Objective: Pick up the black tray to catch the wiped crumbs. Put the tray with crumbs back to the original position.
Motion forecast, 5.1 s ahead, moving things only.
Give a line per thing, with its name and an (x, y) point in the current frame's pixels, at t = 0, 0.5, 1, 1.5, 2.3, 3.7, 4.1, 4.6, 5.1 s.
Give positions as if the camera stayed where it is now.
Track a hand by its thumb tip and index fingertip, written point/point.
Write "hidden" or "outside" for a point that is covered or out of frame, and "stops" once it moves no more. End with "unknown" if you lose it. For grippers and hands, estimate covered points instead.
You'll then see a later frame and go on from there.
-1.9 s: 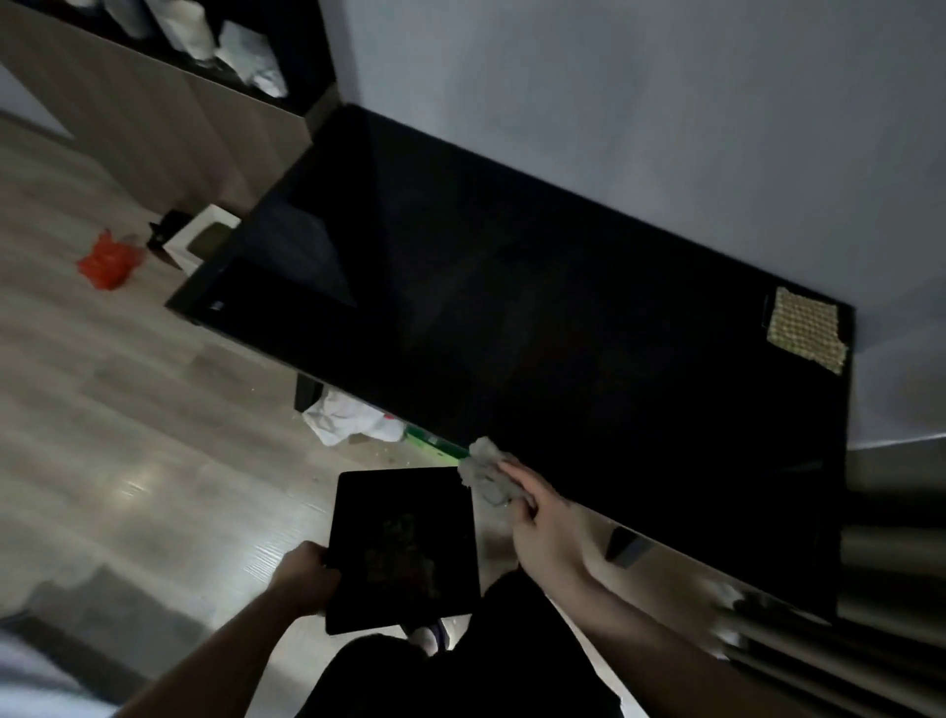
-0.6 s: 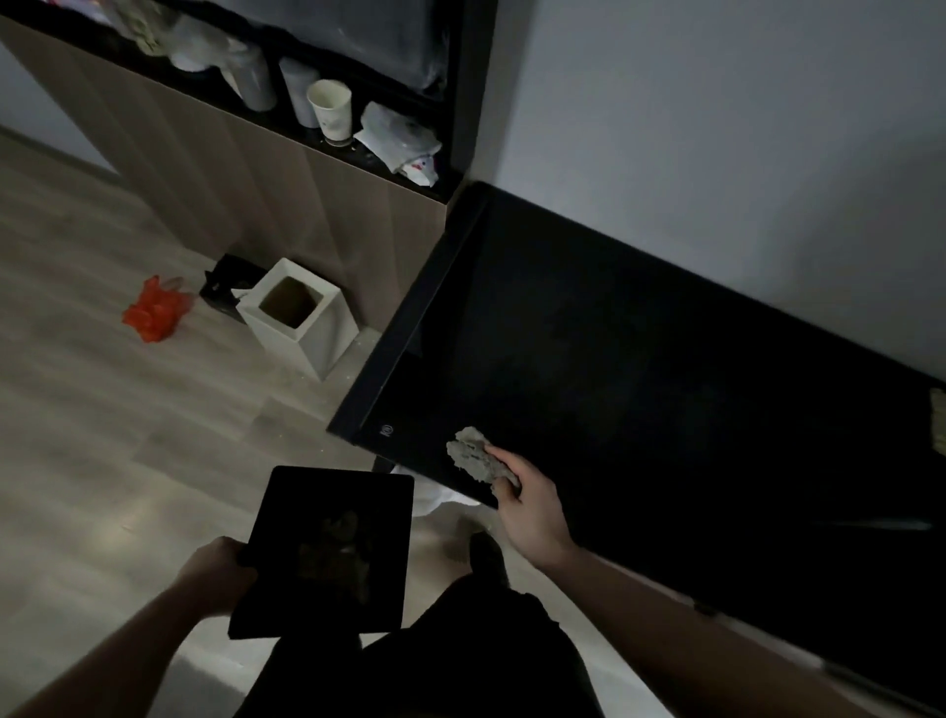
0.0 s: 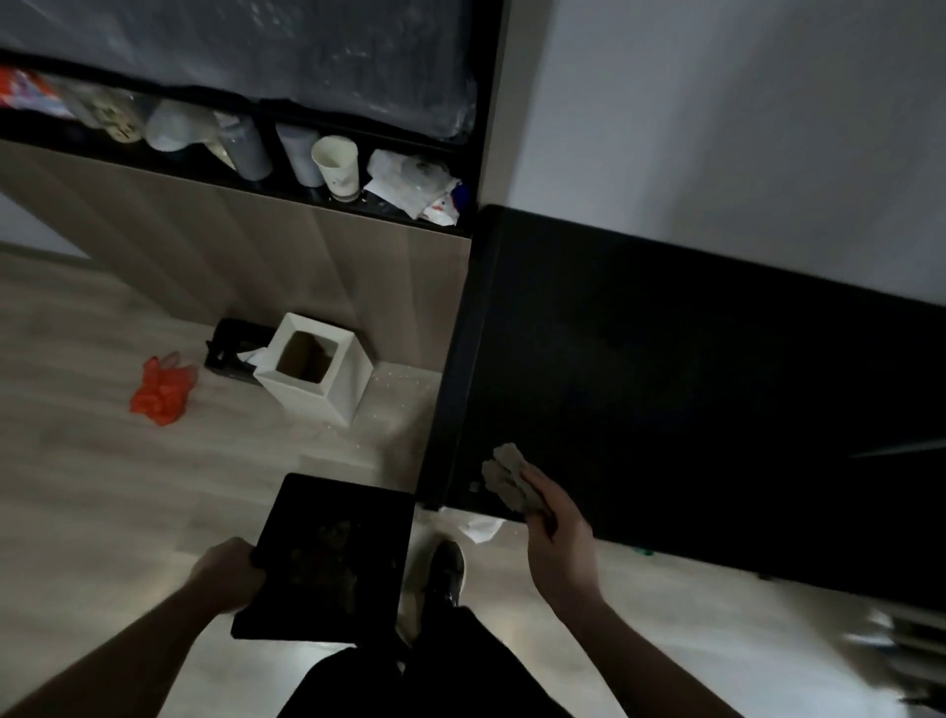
black square tray: (330, 561) (339, 454) (391, 415) (402, 420) (398, 366) hidden hidden hidden hidden
grey rag: (510, 478) (490, 380) (516, 326) (519, 327) (495, 362) outside outside outside outside
left hand: (254, 575)/(249, 588) (279, 465)/(285, 472) (347, 418)/(347, 424) (364, 418)/(362, 422) (390, 356)/(415, 348) (895, 485)/(891, 462) outside outside outside
right hand: (536, 515)/(527, 467) (503, 403)/(502, 366) (509, 345)/(511, 315) (505, 348)/(507, 316) (493, 382)/(489, 350) outside outside outside outside

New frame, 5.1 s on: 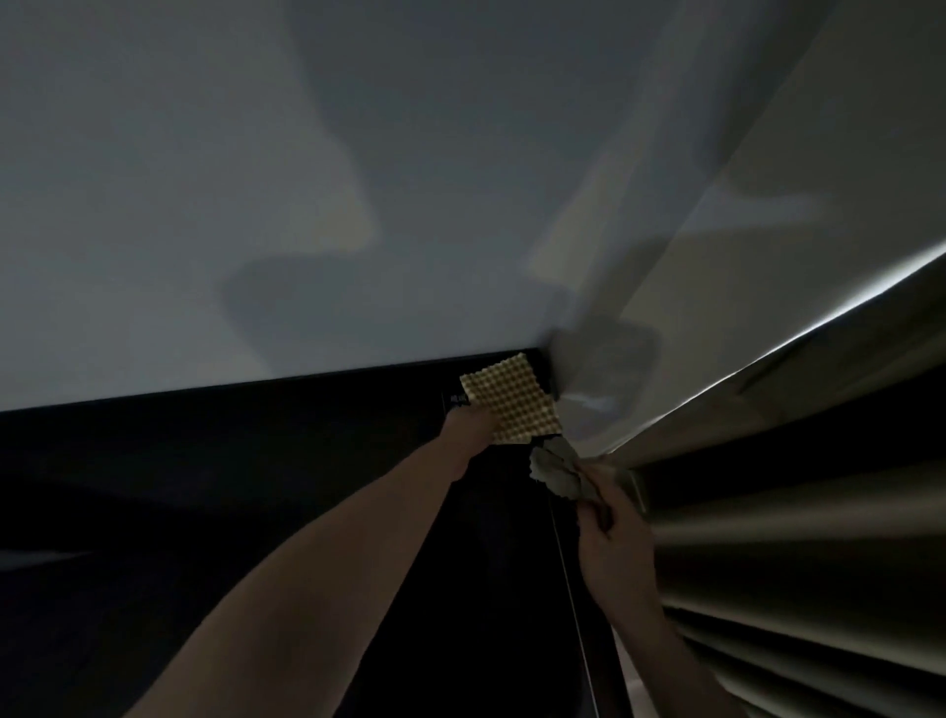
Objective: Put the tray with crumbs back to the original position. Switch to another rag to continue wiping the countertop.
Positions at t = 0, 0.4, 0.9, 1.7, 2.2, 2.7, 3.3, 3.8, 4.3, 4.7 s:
grey rag: (560, 468) (510, 441) (520, 455) stops
yellow checkered rag: (510, 398) (414, 404) (385, 552) (396, 672) (445, 715) outside outside outside outside outside
left hand: (494, 418)/(491, 416) (393, 417)/(401, 406) (323, 583)/(331, 573) outside outside outside outside outside outside outside
right hand: (584, 507)/(574, 466) (516, 479)/(505, 443) (389, 558)/(389, 542) outside/(377, 669) outside outside outside outside outside outside

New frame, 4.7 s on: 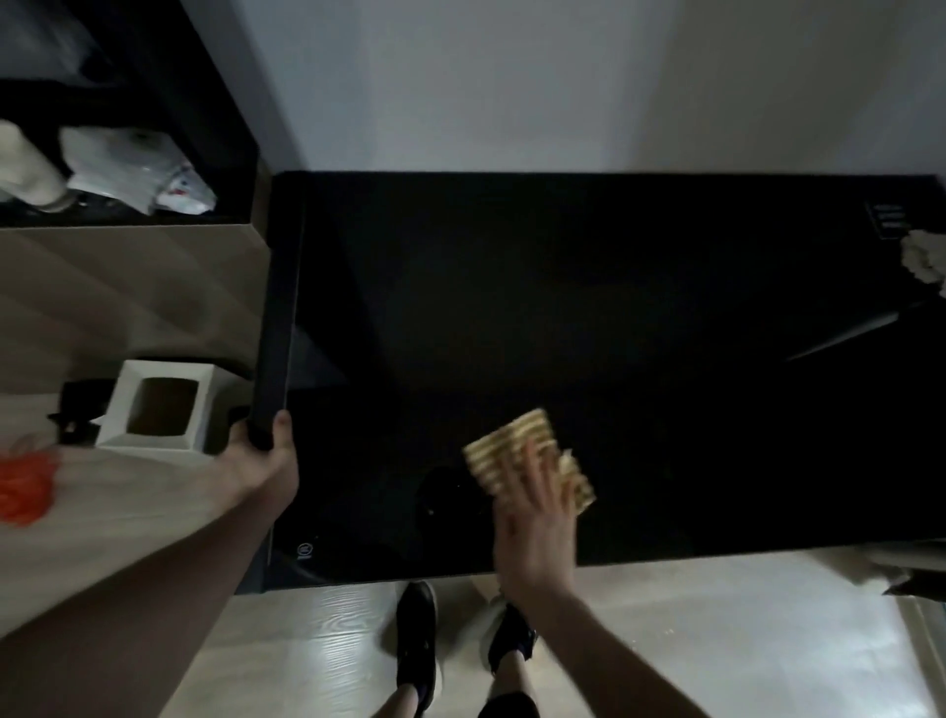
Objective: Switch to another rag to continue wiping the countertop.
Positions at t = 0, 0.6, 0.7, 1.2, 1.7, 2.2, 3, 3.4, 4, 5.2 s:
yellow checkered rag: (526, 463) (456, 368) (439, 312) (332, 199) (338, 414) (378, 314) (412, 294) (450, 507) (508, 258) (529, 456)
left hand: (279, 408)/(262, 430) (278, 411)/(257, 422) (275, 410)/(257, 421) (271, 413)/(254, 415) (261, 415)/(253, 415) (263, 414)/(254, 415) (262, 419)/(260, 423) (262, 415)/(255, 422) stops
right hand: (510, 503)/(510, 449) (471, 394)/(469, 354) (454, 338)/(452, 304) (325, 213)/(320, 191) (347, 445)/(324, 407) (415, 343)/(396, 316) (416, 333)/(397, 305) (458, 546)/(432, 513) (532, 276)/(523, 253) (545, 494)/(512, 463)

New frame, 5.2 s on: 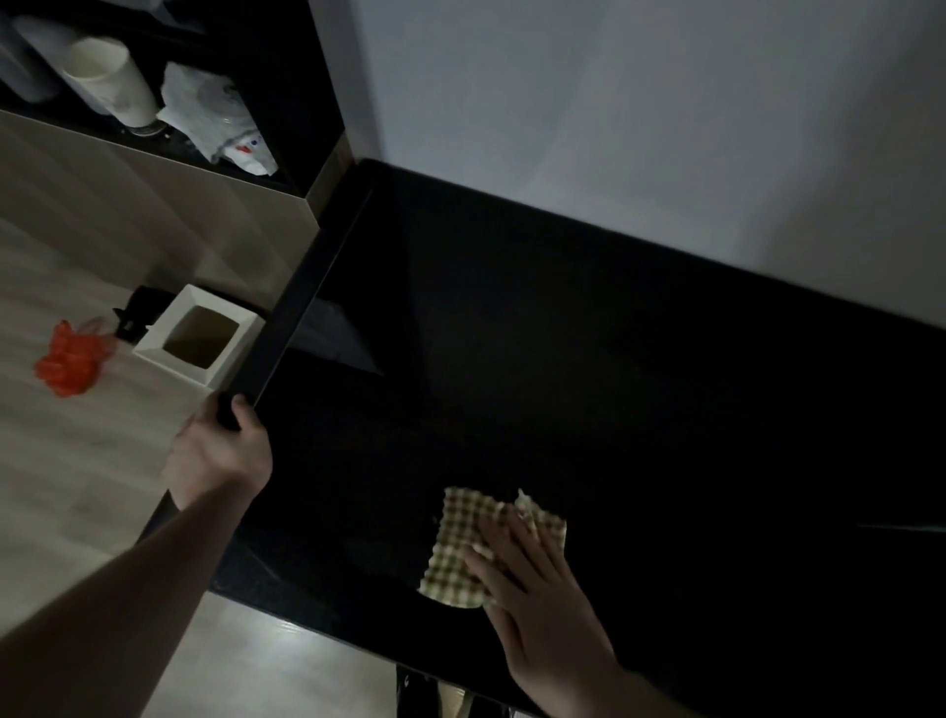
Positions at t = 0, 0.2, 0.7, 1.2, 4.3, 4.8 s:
yellow checkered rag: (489, 545) (534, 428) (637, 272) (535, 536) (657, 566) (739, 312)
right hand: (489, 598)/(467, 546) (518, 481)/(516, 432) (606, 290)/(621, 259) (535, 586)/(515, 530) (680, 616)/(654, 565) (731, 343)/(727, 313)

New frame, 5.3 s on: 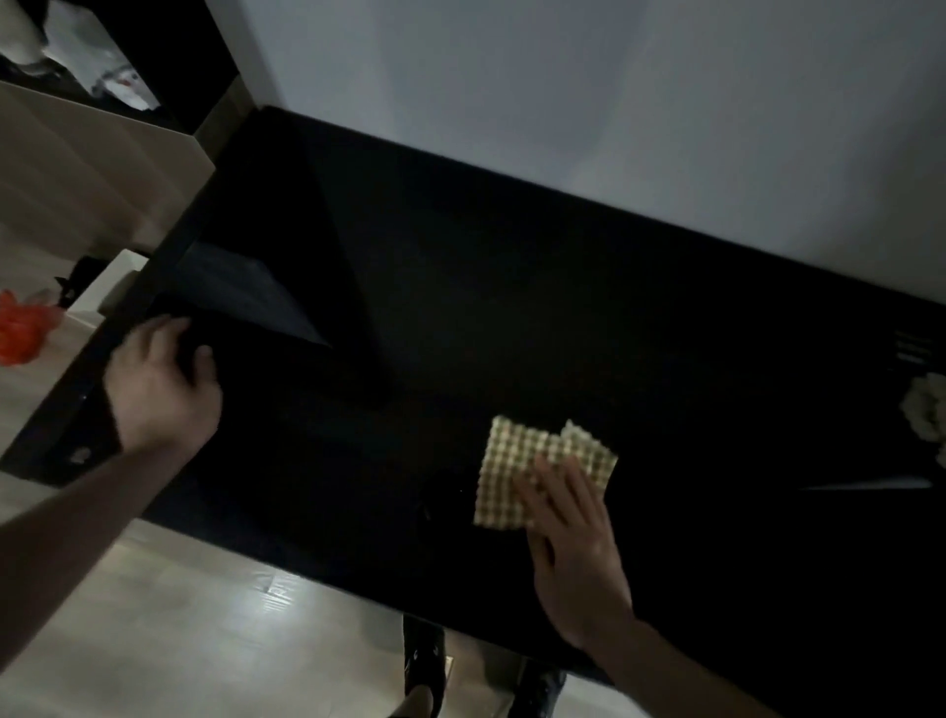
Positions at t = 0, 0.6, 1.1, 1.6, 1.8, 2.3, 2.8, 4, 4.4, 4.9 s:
yellow checkered rag: (540, 472) (712, 419) (695, 321) (648, 589) (663, 495) (749, 290) (759, 572) (811, 638) (909, 534) outside
left hand: (199, 352)/(181, 329) (497, 506)/(464, 462) (495, 504)/(460, 461) (500, 505)/(462, 461) (500, 505)/(464, 461) (495, 504)/(461, 459) (501, 507)/(462, 460) stops
right hand: (537, 529)/(520, 474) (748, 453)/(740, 412) (678, 357)/(676, 319) (650, 648)/(631, 590) (668, 542)/(645, 495) (734, 316)/(737, 287) (765, 632)/(746, 569) (814, 704)/(792, 638) outside outside/(933, 587)

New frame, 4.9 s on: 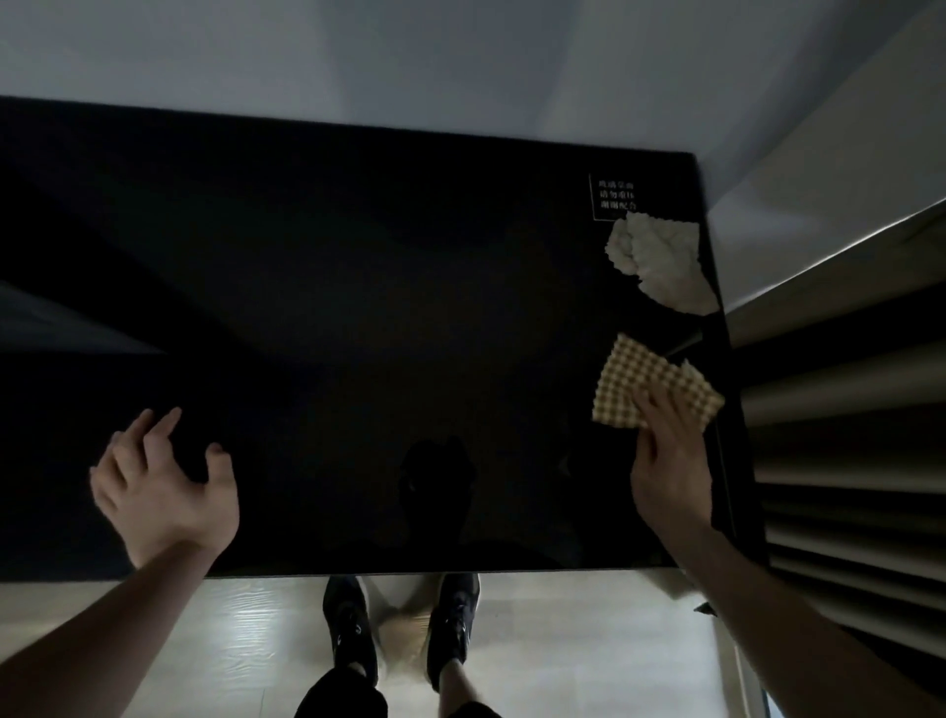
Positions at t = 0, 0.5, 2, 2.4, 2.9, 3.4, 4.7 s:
yellow checkered rag: (652, 386) (573, 365) (487, 459) (564, 414) (710, 296) (759, 232) (675, 165)
left hand: (214, 452)/(170, 418) (214, 451)/(172, 418) (242, 458)/(213, 417) (477, 459)/(482, 412) (682, 336)/(684, 325) (755, 221)/(770, 196) (667, 208)/(662, 176)
right hand: (650, 436)/(639, 397) (588, 399)/(579, 355) (516, 448)/(556, 428) (569, 417)/(575, 394) (739, 286)/(764, 236) (748, 250)/(733, 233) (689, 205)/(677, 175)

